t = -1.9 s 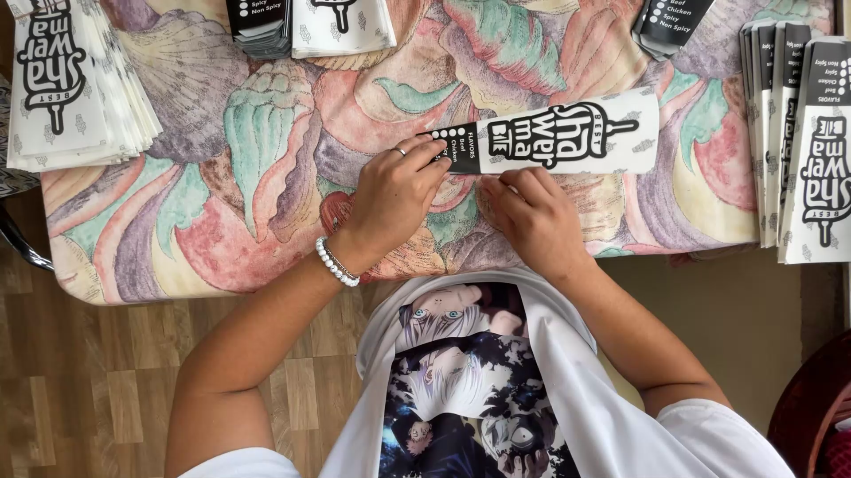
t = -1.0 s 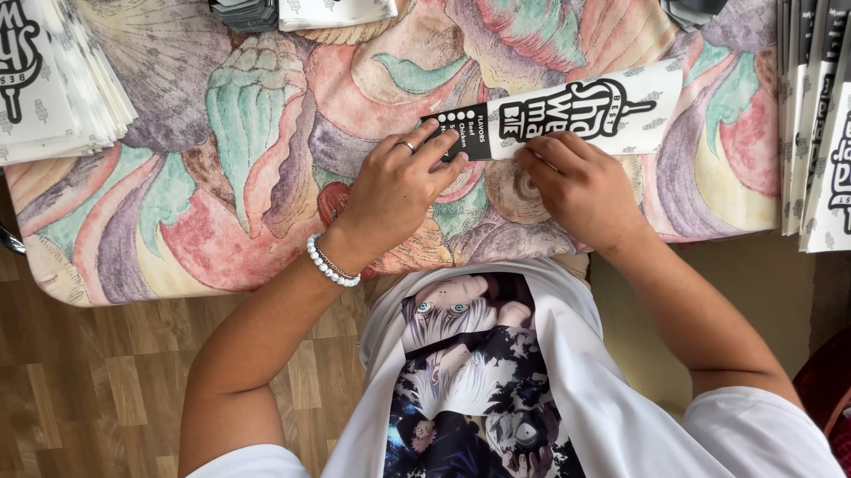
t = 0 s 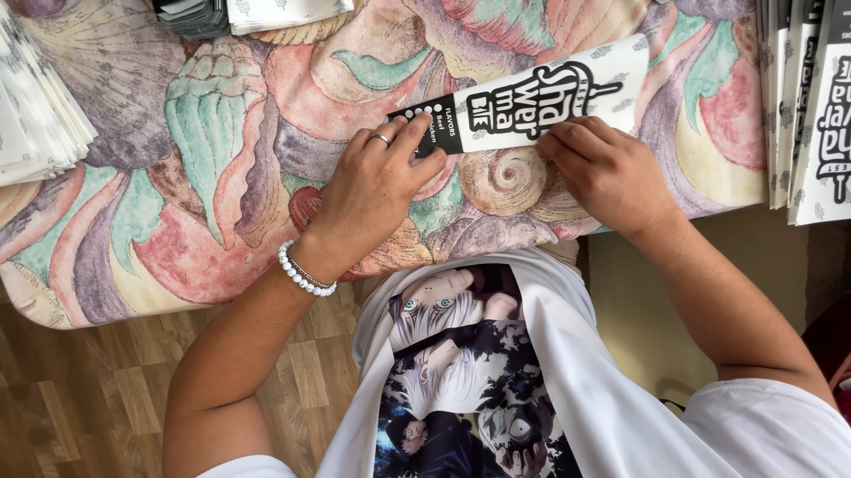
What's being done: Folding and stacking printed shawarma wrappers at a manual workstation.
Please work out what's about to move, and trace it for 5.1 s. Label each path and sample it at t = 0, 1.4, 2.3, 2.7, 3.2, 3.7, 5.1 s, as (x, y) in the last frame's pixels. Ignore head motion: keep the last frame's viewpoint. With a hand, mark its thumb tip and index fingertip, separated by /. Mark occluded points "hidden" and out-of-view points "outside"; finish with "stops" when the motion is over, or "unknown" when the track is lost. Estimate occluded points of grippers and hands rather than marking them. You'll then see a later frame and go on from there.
folded black-and-white shawarma wrapper: (521, 104) (513, 107) (532, 105) (517, 108) (505, 102) (498, 101) (508, 102)
left hand: (412, 155)/(436, 153) (409, 156)/(453, 146) (434, 158)/(444, 152) (434, 156)/(448, 142) (428, 163)/(471, 141) (420, 156)/(438, 150) (421, 161)/(456, 141)
right hand: (552, 147)/(552, 147) (578, 144)/(571, 143) (465, 96)/(466, 116) (643, 32)/(632, 41) (606, 139)/(577, 132) (604, 139)/(598, 142) (572, 148)/(561, 150)

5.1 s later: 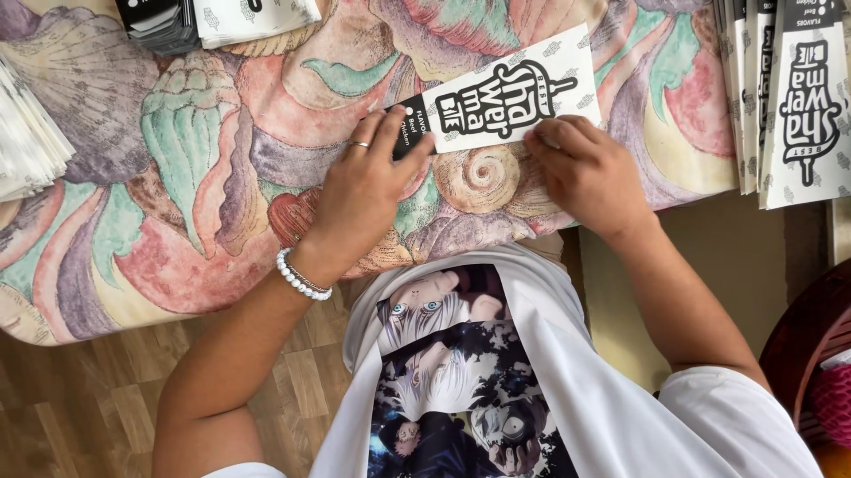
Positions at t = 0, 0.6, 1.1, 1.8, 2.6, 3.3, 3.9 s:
folded black-and-white shawarma wrapper: (485, 104) (482, 98) (474, 112) (452, 102) (781, 68) stops
left hand: (396, 164)/(429, 142) (392, 158)/(405, 131) (404, 116)/(390, 100) (367, 110)/(370, 116) outside outside outside
right hand: (542, 144)/(532, 147) (442, 131)/(419, 118) (569, 76)/(537, 50) (664, 40)/(678, 47) outside outside outside

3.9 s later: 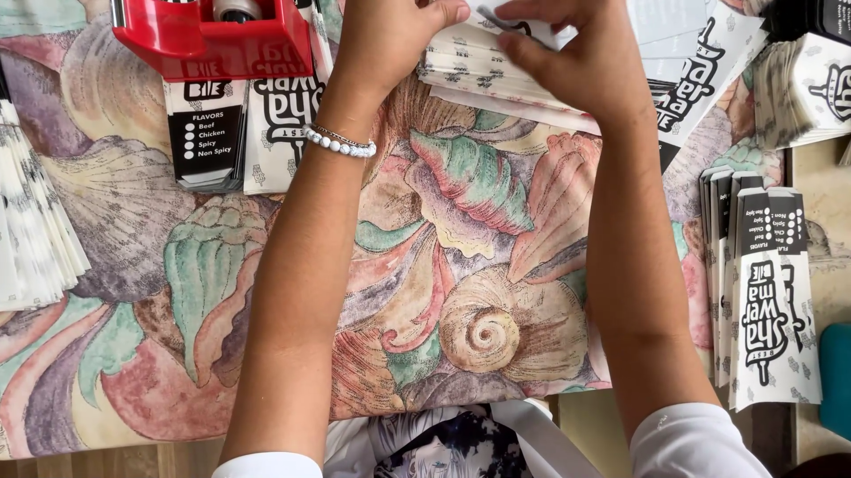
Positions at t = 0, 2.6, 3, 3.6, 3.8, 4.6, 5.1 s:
printed shawarma wrapper sheet: (585, 27) (539, 27) (645, 42) (500, 146) (498, 176) (494, 174) (496, 182)
right hand: (507, 28)/(503, 15) outside (631, 32)/outside (582, 160)/(604, 134) (603, 176)/(614, 142) (577, 175)/(598, 120) (577, 178)/(619, 101)

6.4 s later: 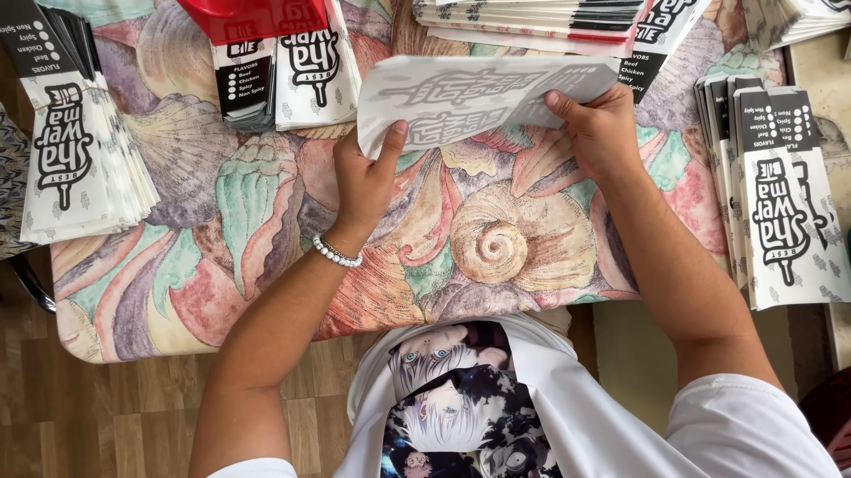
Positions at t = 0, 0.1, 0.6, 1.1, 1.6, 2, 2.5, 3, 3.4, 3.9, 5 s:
printed shawarma wrapper sheet: (485, 97) (484, 97) (478, 92) (465, 102) (484, 243) (477, 232) stops
left hand: (402, 127)/(403, 115) (402, 126)/(404, 114) (402, 126)/(405, 112) (405, 139)/(409, 126) (382, 177)/(382, 161) (396, 172)/(400, 166) (399, 173)/(396, 171) (389, 171)/(392, 172) (395, 171)/(404, 175) (400, 174)/(407, 176) (355, 175)/(358, 182)
right hand: (545, 98)/(551, 83) (543, 99)/(549, 85) (546, 63)/(579, 13) (510, 46)/(511, 54) (477, 170)/(473, 163) (466, 163)/(461, 157) (510, 162)/(509, 159) (523, 162)/(492, 157) (516, 167)/(476, 169) (513, 167)/(464, 165) (521, 165)/(442, 168)

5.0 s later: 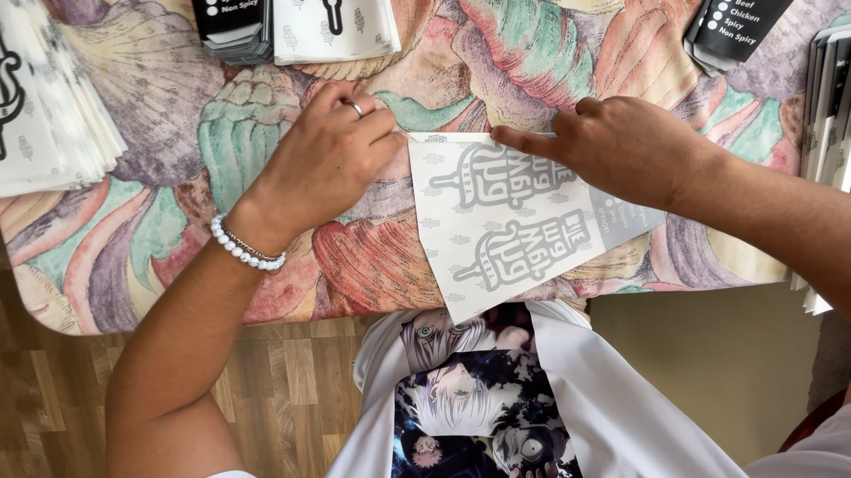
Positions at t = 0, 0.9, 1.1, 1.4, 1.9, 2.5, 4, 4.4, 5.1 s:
printed shawarma wrapper sheet: (532, 212) (549, 211) (549, 210) (548, 213) (554, 211) (547, 209) (544, 212) (536, 207) (657, 172)
left hand: (389, 134)/(391, 142) (459, 178)/(480, 132) (461, 181)/(482, 134) (448, 173)/(500, 129) (459, 159)/(521, 130) (474, 171)/(522, 132) (469, 170)/(492, 140) (540, 177)/(542, 108) (602, 174)/(599, 158)
right hand: (594, 133)/(495, 128) (643, 127)/(618, 126) (652, 133)/(594, 122) (662, 138)/(578, 129) (646, 134)/(552, 127) (672, 152)/(635, 134) (627, 156)/(617, 154) (661, 148)/(646, 140) (705, 195)/(753, 143)

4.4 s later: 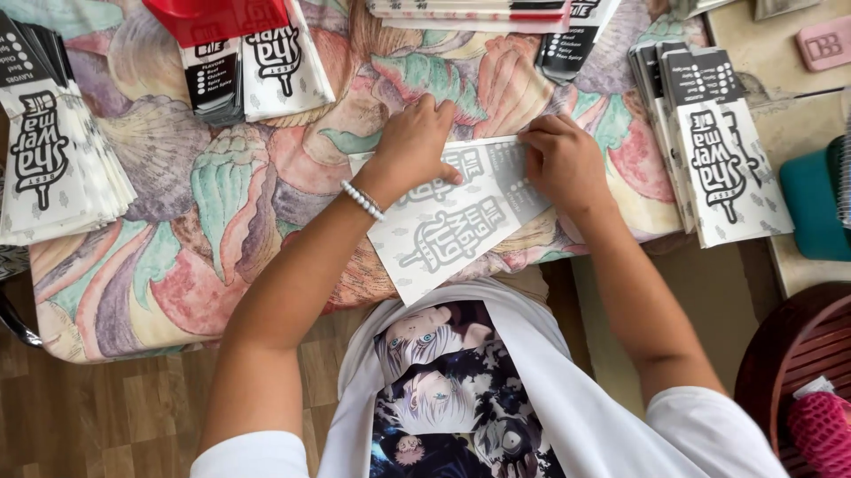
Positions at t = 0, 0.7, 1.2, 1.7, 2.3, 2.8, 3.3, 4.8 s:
printed shawarma wrapper sheet: (459, 206) (489, 133) (497, 172) (458, 164) (471, 170) (469, 177) (463, 175) (465, 166)
left hand: (457, 183)/(443, 130) (442, 133)/(441, 126) (390, 171)/(368, 104) (369, 150)/(372, 140) (387, 221)/(397, 216) (386, 225)/(392, 220) (389, 226)/(397, 223) (390, 213)/(407, 205)
right hand: (536, 143)/(524, 139) (535, 147)/(551, 107) (497, 123)/(505, 114) (439, 114)/(434, 101) (435, 239)/(427, 230) (424, 220)/(425, 218) (442, 210)/(439, 212) (500, 191)/(501, 192)

